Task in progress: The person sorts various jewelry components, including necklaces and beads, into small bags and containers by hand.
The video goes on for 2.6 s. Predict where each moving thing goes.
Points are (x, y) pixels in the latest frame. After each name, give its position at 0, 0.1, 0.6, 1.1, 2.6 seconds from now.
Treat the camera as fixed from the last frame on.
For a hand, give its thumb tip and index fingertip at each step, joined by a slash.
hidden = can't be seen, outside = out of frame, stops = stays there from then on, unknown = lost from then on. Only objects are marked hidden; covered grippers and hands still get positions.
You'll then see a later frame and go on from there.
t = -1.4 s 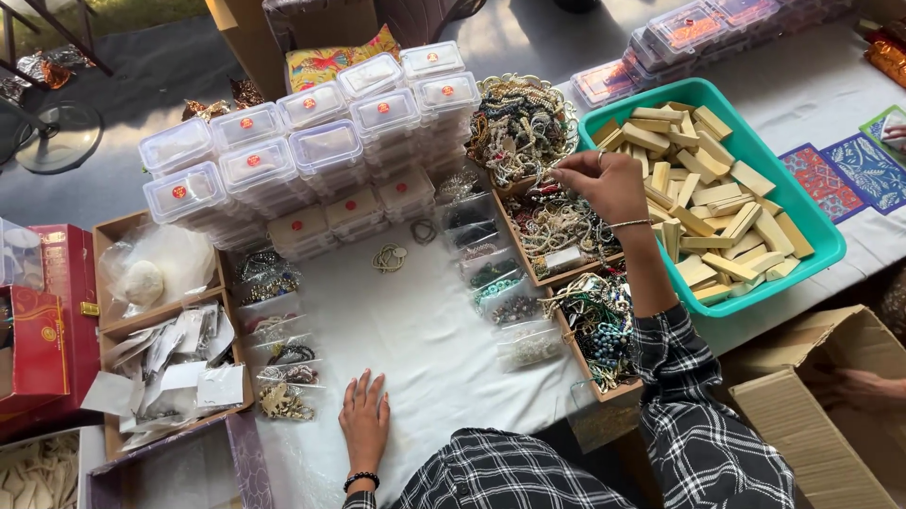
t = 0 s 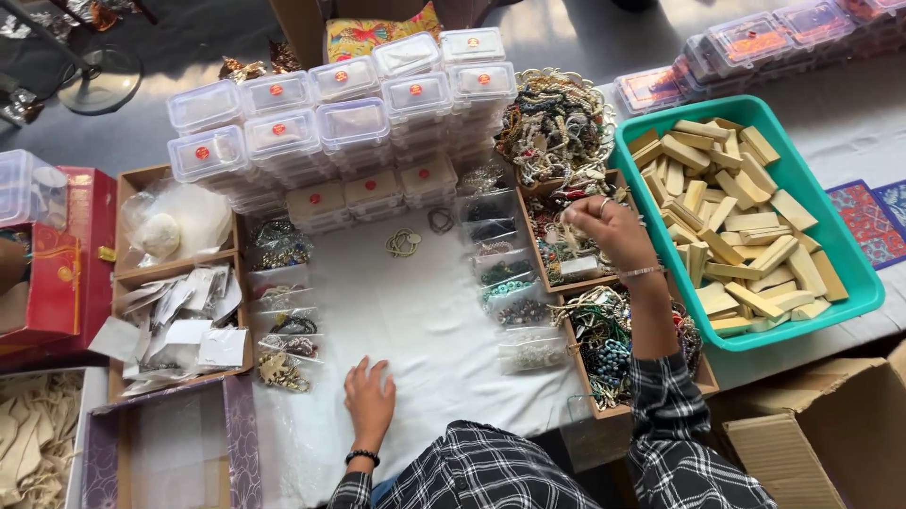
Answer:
cream beaded string with tag: (569, 229) (561, 242) (446, 318) (421, 332) (549, 244)
cord necklace with dark pendant: hidden hidden (440, 338) (417, 357) (429, 377)
left hand: (391, 380)/(386, 363) (410, 371)/(404, 354) (433, 346)/(439, 333) (418, 368)/(420, 357) (384, 387)/(379, 373)
right hand: (572, 214)/(567, 217) (558, 229)/(553, 231) (451, 305)/(445, 296) (456, 357)/(454, 325) (591, 214)/(589, 213)

